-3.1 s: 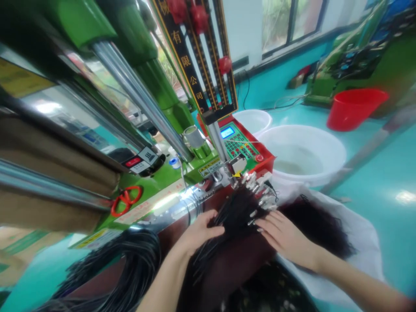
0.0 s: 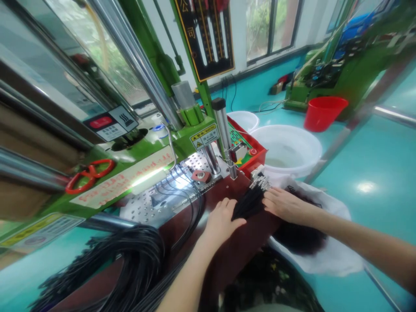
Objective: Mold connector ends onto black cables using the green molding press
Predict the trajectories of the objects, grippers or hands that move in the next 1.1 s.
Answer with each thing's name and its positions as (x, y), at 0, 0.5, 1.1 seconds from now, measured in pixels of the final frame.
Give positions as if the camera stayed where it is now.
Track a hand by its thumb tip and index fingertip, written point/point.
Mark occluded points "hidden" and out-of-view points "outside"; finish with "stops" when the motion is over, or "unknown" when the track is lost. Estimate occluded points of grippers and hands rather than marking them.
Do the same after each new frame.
left hand: (243, 219)/(237, 203) (240, 215)/(238, 206) (238, 206)/(239, 203)
right hand: (266, 206)/(267, 207) (272, 188)/(270, 187) (251, 186)/(247, 190)

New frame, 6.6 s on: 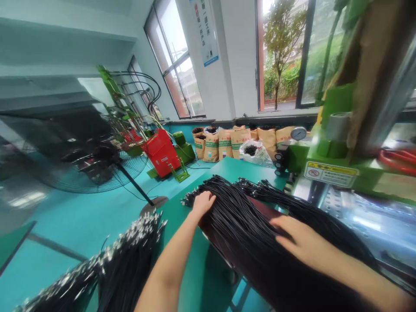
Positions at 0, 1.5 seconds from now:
long black cable bundle with silver connectors: (280, 256) (244, 240)
black cable bundle with molded black ends: (318, 221) (285, 203)
left hand: (215, 196)/(213, 198) (226, 168)/(230, 174)
right hand: (281, 237)/(272, 225) (242, 201)/(239, 187)

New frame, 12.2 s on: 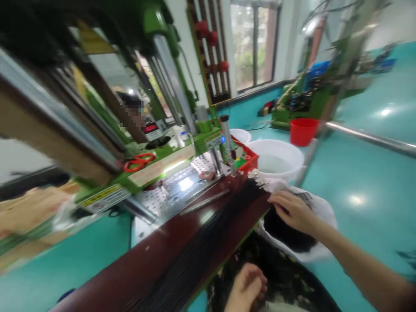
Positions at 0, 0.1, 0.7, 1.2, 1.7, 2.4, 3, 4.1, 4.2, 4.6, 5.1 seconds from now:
long black cable bundle with silver connectors: (205, 247) (205, 247) (171, 275) (178, 258) (191, 244) (140, 283) stops
small bunch of black cables with silver connectors: hidden hidden hidden hidden hidden (222, 184) (233, 190) (245, 170) (246, 170) (248, 170) (257, 174)
left hand: (261, 278)/(261, 277) (246, 288)/(246, 285) (158, 291)/(147, 272) (166, 255)/(162, 246) (234, 198)/(231, 199) (220, 188)/(219, 198) (227, 201)/(227, 212) (248, 165)/(250, 175) (248, 166)/(250, 176) (247, 167)/(249, 177) (262, 172)/(262, 180)
right hand: (278, 204)/(268, 203) (256, 201)/(246, 197) (243, 203)/(235, 190) (251, 195)/(248, 194) (255, 198)/(245, 192) (244, 195)/(236, 184) (240, 174)/(236, 167) (257, 151)/(248, 150) (254, 154)/(247, 154) (258, 152)/(255, 158) (259, 159)/(251, 162)

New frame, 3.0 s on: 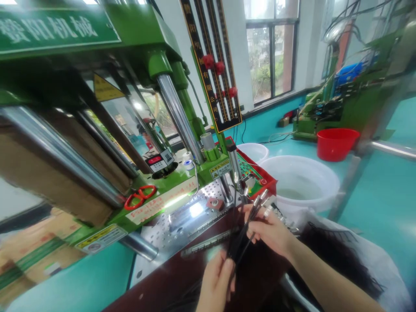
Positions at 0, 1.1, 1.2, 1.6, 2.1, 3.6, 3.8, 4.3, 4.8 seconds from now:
small bunch of black cables with silver connectors: (239, 243) (255, 217) (257, 217) (258, 216) (272, 223) (244, 283) (228, 284) (204, 284) (215, 292)
long metal connector holder strip: (208, 243) (208, 243) (208, 243) (208, 243) (208, 243) (208, 243) (208, 243) (210, 239) (220, 243)
left hand: (232, 257)/(232, 272) (259, 211)/(262, 222) (259, 212)/(262, 223) (258, 212)/(261, 223) (279, 222)/(280, 232) (239, 258)/(253, 264) (226, 256)/(238, 262) (196, 256)/(207, 263) (220, 264)/(221, 273)
right hand: (248, 224)/(243, 211) (270, 192)/(259, 189) (267, 196)/(257, 193) (271, 194)/(268, 201) (274, 203)/(264, 203) (231, 251)/(218, 253) (220, 264)/(204, 252) (231, 230)/(226, 232) (234, 257)/(232, 255)

